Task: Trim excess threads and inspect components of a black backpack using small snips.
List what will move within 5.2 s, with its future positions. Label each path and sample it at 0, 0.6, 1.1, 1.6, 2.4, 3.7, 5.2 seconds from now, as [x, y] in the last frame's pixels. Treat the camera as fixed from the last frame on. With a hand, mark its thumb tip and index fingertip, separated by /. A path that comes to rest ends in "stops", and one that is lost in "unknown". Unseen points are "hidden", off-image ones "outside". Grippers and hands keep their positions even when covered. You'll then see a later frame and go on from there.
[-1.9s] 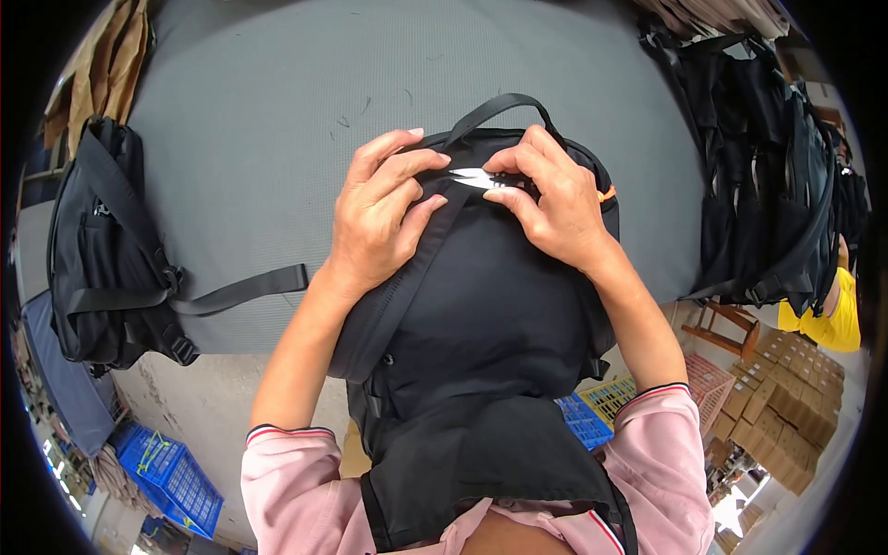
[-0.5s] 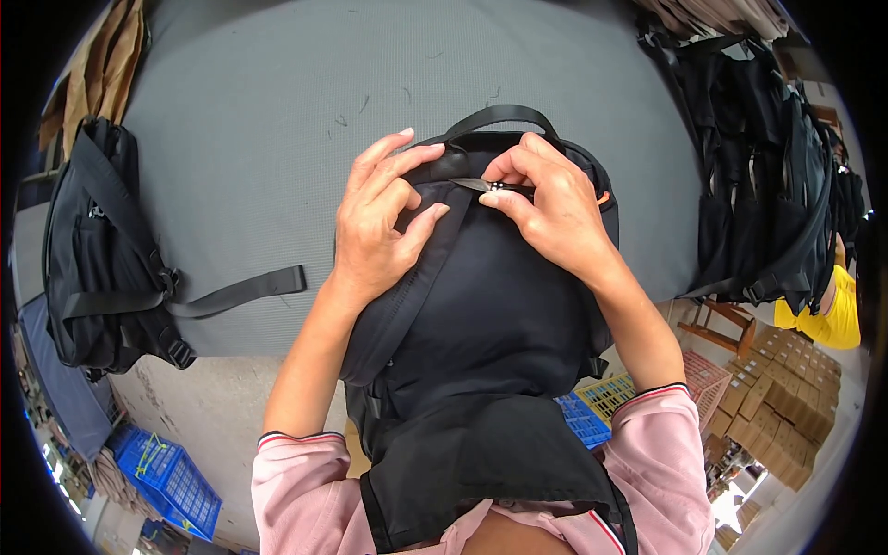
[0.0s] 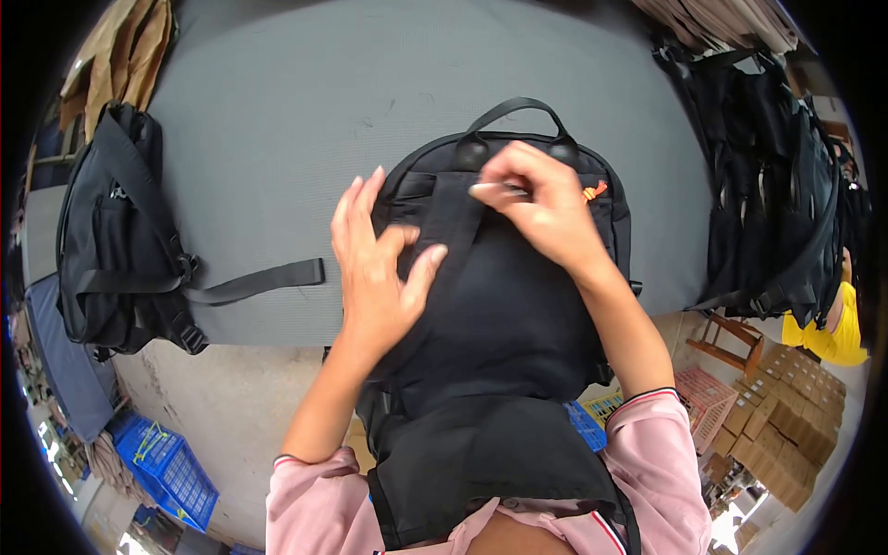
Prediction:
black backpack: [488, 277] [503, 283] [514, 292] [523, 281] [532, 295] [524, 296] [512, 278]
small snips with orange cord: [513, 187] [643, 313] [655, 242] [610, 153] [650, 201] [647, 229] [647, 215]
left hand: [435, 250]/[408, 244] [374, 369]/[359, 361] [383, 345]/[370, 308] [430, 291]/[433, 263] [610, 174]/[576, 179] [609, 170]/[581, 192] [419, 136]/[416, 139]
right hand: [476, 193]/[488, 180] [634, 304]/[630, 300] [641, 227]/[639, 219] [594, 151]/[592, 155] [637, 199]/[652, 187] [639, 232]/[650, 223] [631, 204]/[624, 215]

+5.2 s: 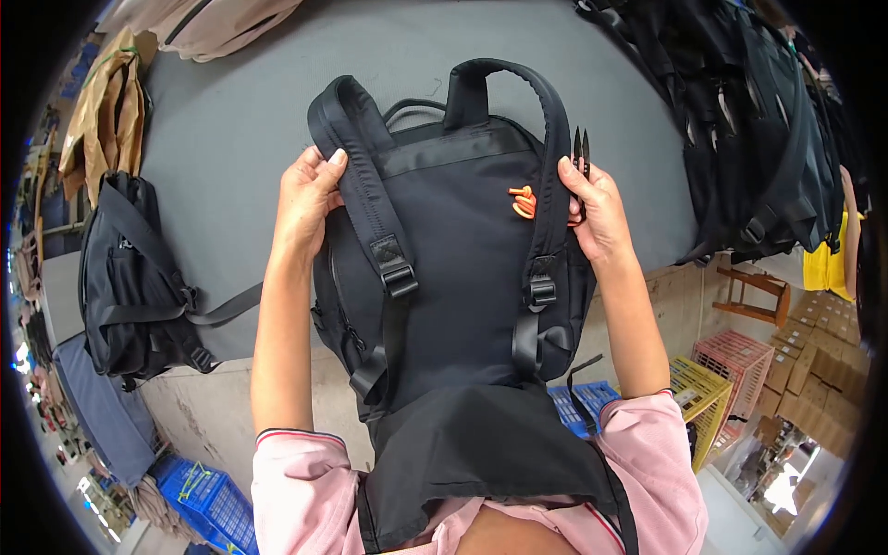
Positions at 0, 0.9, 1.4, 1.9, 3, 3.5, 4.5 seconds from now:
black backpack: [455, 257] [438, 272] [447, 287] [446, 293] [445, 288] [446, 285] [448, 279]
small snips with orange cord: [581, 164] [602, 268] [438, 277] [467, 280] [468, 307] [435, 286] [422, 289]
left hand: [344, 151]/[346, 154] [354, 249]/[349, 273] [363, 277]/[388, 293] [438, 360]/[411, 339] [420, 355]/[419, 328] [421, 349]/[418, 326] [445, 351]/[411, 316]
right hand: [559, 156]/[558, 171] [552, 234]/[568, 210] [413, 300]/[394, 279] [435, 300]/[418, 290] [445, 320]/[441, 318] [398, 321]/[425, 310] [424, 296]/[418, 243]

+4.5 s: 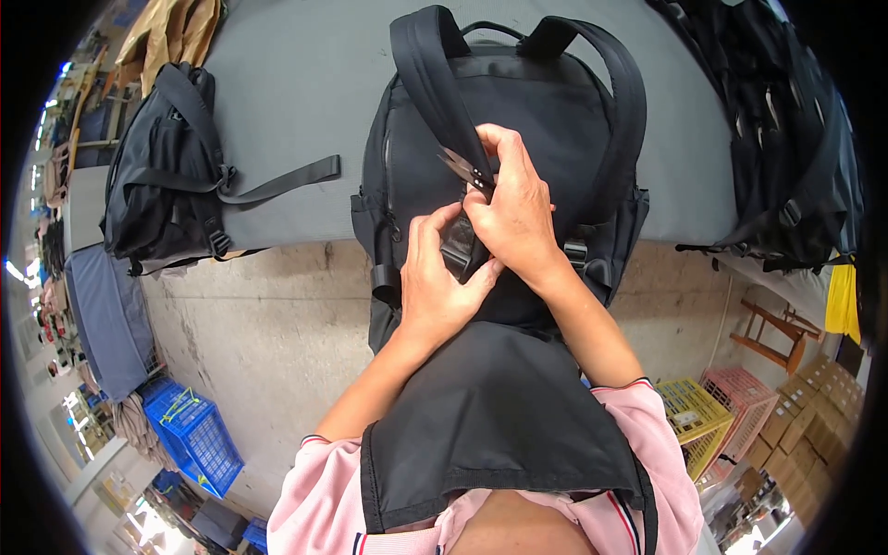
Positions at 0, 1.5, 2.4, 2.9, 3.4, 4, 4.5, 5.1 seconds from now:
black backpack: [502, 173] [493, 165] [498, 183] [483, 194] [483, 198] [480, 199] [482, 190] [480, 184]
small snips with orange cord: [475, 176] [490, 189] [453, 217] [474, 182] [482, 285] [483, 290] [491, 291] [493, 272]
left hand: [482, 254]/[456, 207] [429, 200]/[448, 189] [466, 97]/[459, 84] [448, 307]/[430, 296] [434, 296]/[430, 287] [451, 320]/[442, 284] [455, 313]/[443, 281] [448, 323]/[457, 287]
right hand: [474, 189]/[481, 126] [484, 201]/[491, 182] [447, 223]/[441, 201] [451, 197]/[443, 186] [473, 293]/[474, 266] [477, 295]/[478, 274] [486, 290]/[489, 270] [472, 296]/[458, 272]

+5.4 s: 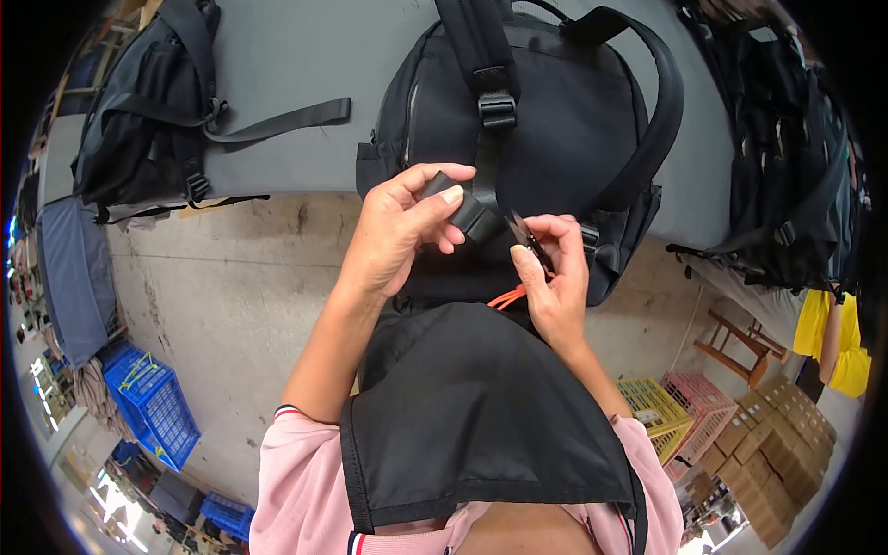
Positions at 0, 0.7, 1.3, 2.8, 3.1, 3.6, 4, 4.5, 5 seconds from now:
black backpack: [516, 146] [510, 148] [506, 168] [559, 111] [545, 110] [527, 123] stops
small snips with orange cord: [530, 244] [515, 252] [473, 277] [627, 283] [602, 265] [571, 264] [583, 241] [576, 232] [574, 231]
left hand: [458, 190]/[467, 174] [460, 189]/[462, 176] [419, 235]/[398, 240] [551, 225]/[575, 197] [537, 233]/[548, 206] [514, 233]/[521, 213] [511, 231]/[519, 225] stops
right hand: [510, 249]/[528, 222] [503, 255]/[514, 237] [466, 275]/[435, 236] [595, 237]/[618, 234] [566, 233]/[583, 231] [535, 241]/[553, 239] [557, 246]/[575, 225] [578, 242]/[577, 215] [582, 235]/[583, 222]

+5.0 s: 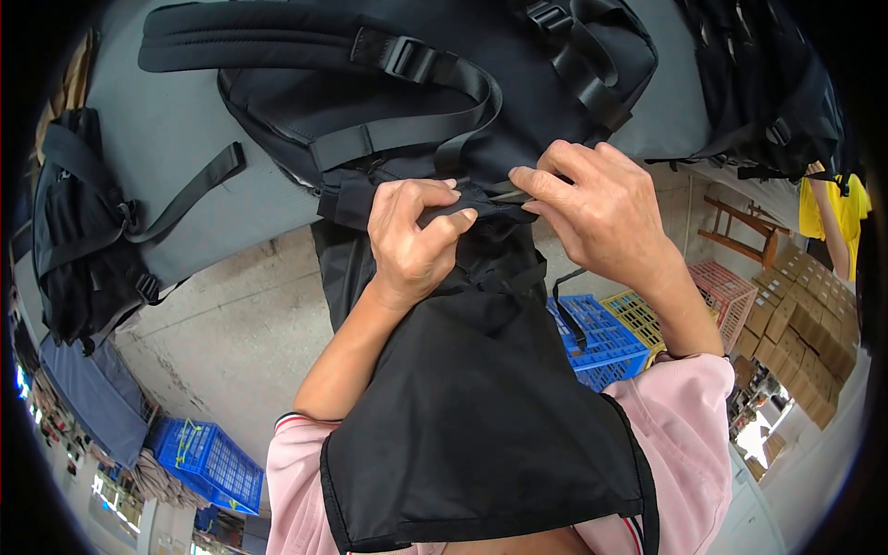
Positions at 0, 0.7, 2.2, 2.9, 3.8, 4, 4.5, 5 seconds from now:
black backpack: [433, 86] [433, 87] [437, 91] [437, 95] [442, 82] [423, 57] [428, 56] [464, 57]
small snips with orange cord: [527, 197] [528, 186] [541, 211] [537, 213] [591, 215] [609, 229] [607, 161] [672, 95]
left hand: [459, 212]/[463, 214] [459, 210]/[460, 214] [468, 208]/[469, 208] [463, 208]/[469, 214] [423, 237]/[424, 240] [379, 241]/[389, 238] [442, 267]/[441, 254] [496, 193]/[520, 172]
right hand: [539, 199]/[535, 185] [524, 209]/[511, 182] [541, 220]/[542, 201] [539, 223]/[538, 203] [565, 227]/[578, 191] [577, 206]/[581, 192] [573, 141]/[600, 115] [650, 65]/[640, 27]

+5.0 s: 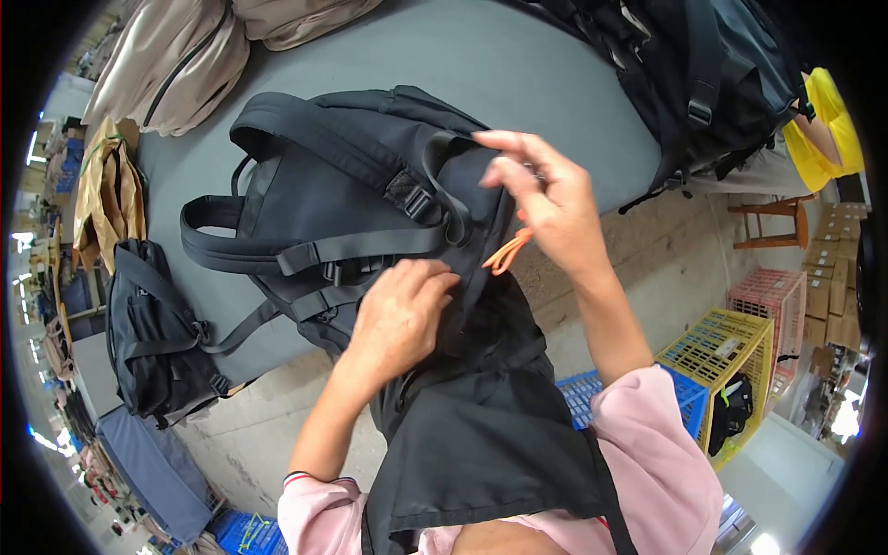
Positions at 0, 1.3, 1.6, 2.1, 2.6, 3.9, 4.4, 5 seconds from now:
black backpack: [375, 222] [388, 258] stops
small snips with orange cord: [531, 172] [536, 218] [503, 205] [539, 200] [503, 207] [521, 216] stops
left hand: [442, 300]/[451, 281] [484, 186]/[480, 165] [486, 190]/[479, 160] [488, 188]/[475, 157] [483, 191]/[476, 156] stops
right hand: [495, 163]/[487, 130] [505, 227]/[510, 216] [492, 213]/[502, 214] [511, 207]/[511, 207] [496, 218]/[504, 213] [527, 223]/[519, 198] stops

